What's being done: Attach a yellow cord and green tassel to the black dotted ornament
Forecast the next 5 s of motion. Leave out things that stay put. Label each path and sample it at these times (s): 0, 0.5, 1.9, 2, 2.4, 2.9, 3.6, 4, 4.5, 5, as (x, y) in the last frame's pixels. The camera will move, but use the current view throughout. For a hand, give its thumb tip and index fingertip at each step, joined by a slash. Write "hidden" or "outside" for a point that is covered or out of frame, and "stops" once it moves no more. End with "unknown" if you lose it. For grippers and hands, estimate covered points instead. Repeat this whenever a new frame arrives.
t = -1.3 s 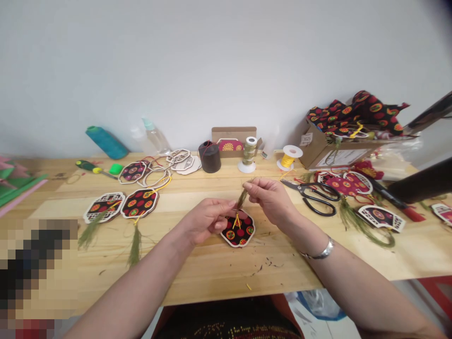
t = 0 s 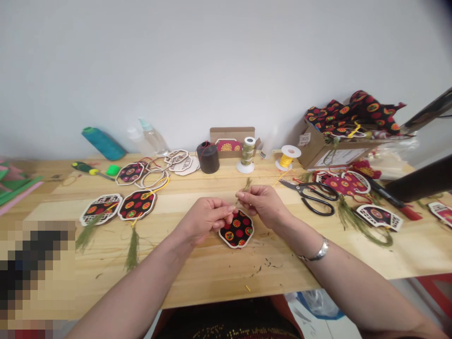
green tassel with yellow tie: (242, 195) (247, 190) (233, 199) (233, 199) (233, 202) (231, 199) (227, 196) (228, 196) (226, 194) (224, 190)
black scissors: (309, 192) (309, 192) (309, 192) (309, 192) (309, 192) (309, 192) (309, 192) (308, 193) (322, 203) (273, 189)
left hand: (237, 207)/(235, 215) (238, 208)/(235, 218) (233, 193)/(240, 201) (233, 192)/(237, 205) (236, 197)/(236, 206) (235, 199)/(236, 204) (232, 195)/(233, 200) (231, 196)/(232, 199) (228, 193)/(230, 197) (226, 192)/(228, 194)
right hand: (235, 194)/(243, 202) (244, 182)/(248, 193) (231, 201)/(243, 214) (230, 202)/(241, 216) (235, 195)/(240, 204) (251, 182)/(250, 188) (356, 209)/(354, 203) (322, 200)/(312, 189) (312, 214)/(308, 201) (275, 196)/(258, 204)

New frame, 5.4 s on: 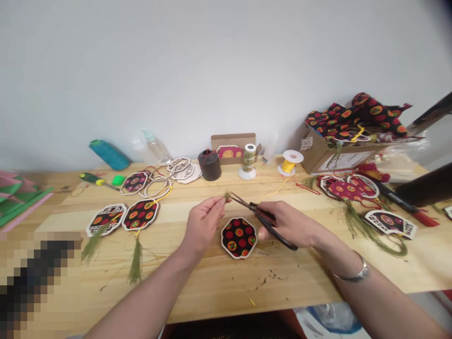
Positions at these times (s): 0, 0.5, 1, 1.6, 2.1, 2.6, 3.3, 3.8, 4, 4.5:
green tassel with yellow tie: (227, 198) (234, 202) (234, 203) (233, 202) (232, 201) (229, 201) (224, 203) (218, 197) (219, 197) (218, 203)
black scissors: (262, 218) (261, 219) (261, 218) (260, 217) (262, 213) (263, 203) (259, 205) (258, 199) (265, 193) (331, 220)
left hand: (227, 200)/(230, 200) (235, 207)/(238, 207) (235, 206)/(238, 202) (235, 205)/(236, 205) (233, 203)/(235, 204) (230, 199)/(235, 201) (221, 192)/(229, 198) (226, 198)/(224, 194) (222, 195)/(222, 199) (210, 188)/(228, 198)
right hand: (253, 233)/(267, 225) (251, 233)/(266, 229) (252, 230)/(262, 231) (254, 227)/(259, 233) (252, 217)/(259, 226) (265, 208)/(273, 208) (262, 210)/(268, 205) (258, 206)/(264, 195) (265, 201)/(271, 190) (332, 226)/(344, 228)

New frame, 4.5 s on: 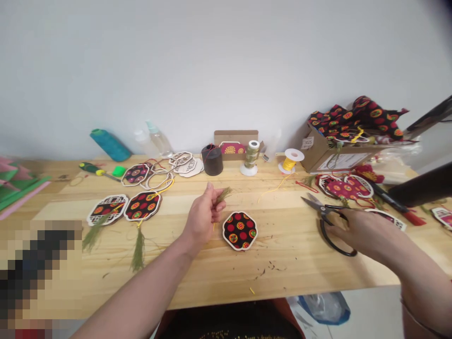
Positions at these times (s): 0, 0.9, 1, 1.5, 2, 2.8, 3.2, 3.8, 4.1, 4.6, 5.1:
green tassel with yellow tie: (222, 196) (233, 207) (233, 207) (242, 198) (244, 190) (242, 213) (242, 218) (242, 216) (242, 222) (241, 209) (242, 207)
left hand: (215, 181)/(231, 192) (227, 188)/(243, 208) (229, 189)/(246, 205) (224, 191)/(238, 195) (240, 200)/(243, 202) (246, 210)/(248, 220) (245, 206)/(252, 216) (246, 211)/(250, 216) (246, 209)/(249, 213) (243, 210)/(247, 206) (242, 210)/(246, 206)
right hand: (329, 222)/(340, 224) (240, 211)/(236, 208) (239, 211)/(240, 211) (252, 194)/(250, 198) (247, 195)/(250, 199) (244, 200)/(242, 205) (245, 199)/(251, 207) stops

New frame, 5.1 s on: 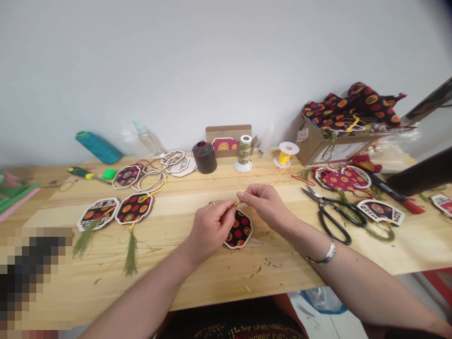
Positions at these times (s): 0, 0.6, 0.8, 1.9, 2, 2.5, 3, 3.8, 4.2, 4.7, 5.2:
green tassel with yellow tie: (234, 204) (233, 203) (233, 203) (269, 236) (304, 264) (285, 247) stops
left hand: (233, 208)/(238, 203) (233, 210)/(240, 204) (233, 211)/(241, 208) (231, 201)/(235, 208) (227, 196)/(231, 201) (226, 196)/(228, 196) (224, 195)/(227, 195) (224, 195)/(228, 196) (222, 194)/(226, 194) (223, 196)/(228, 198) (220, 191)/(224, 192)
right hand: (236, 194)/(246, 203) (236, 194)/(244, 204) (236, 195)/(244, 205) (275, 221)/(279, 221) (287, 242)/(288, 240) (267, 202)/(261, 205) (281, 179)/(279, 181) (272, 177)/(271, 180) (259, 187)/(254, 187) (277, 153)/(276, 145) (278, 211)/(276, 209)

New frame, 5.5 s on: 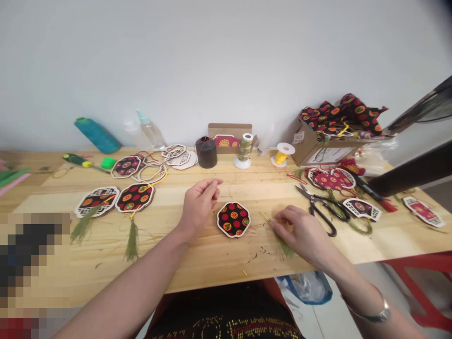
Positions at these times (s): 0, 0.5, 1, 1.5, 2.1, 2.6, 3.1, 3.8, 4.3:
green tassel with yellow tie: (281, 239) (279, 185) (289, 185) (319, 196) (271, 214) (267, 189) (254, 196) (247, 181) (239, 186)
right hand: (276, 222)/(279, 226) (277, 180)/(277, 185) (293, 175)/(294, 184) (321, 178)/(317, 187) (267, 213)/(267, 212) (264, 178)/(270, 187) (245, 183)/(254, 191) (246, 174)/(248, 181) (276, 149)/(285, 137)

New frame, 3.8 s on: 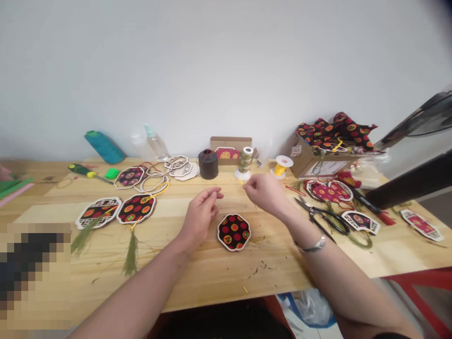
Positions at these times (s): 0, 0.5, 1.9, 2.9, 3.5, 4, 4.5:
spool of yellow cord: (281, 167) (279, 166) (260, 177) hidden (259, 200) (263, 172) (270, 191)
left hand: (220, 192)/(221, 189) (222, 193)/(222, 190) (234, 203)/(235, 211) (213, 197)/(212, 205) (238, 205)/(243, 198) (244, 218)/(246, 195) (223, 198)/(226, 204)
right hand: (247, 186)/(248, 193) (275, 161)/(284, 150) (267, 171)/(263, 165) unknown

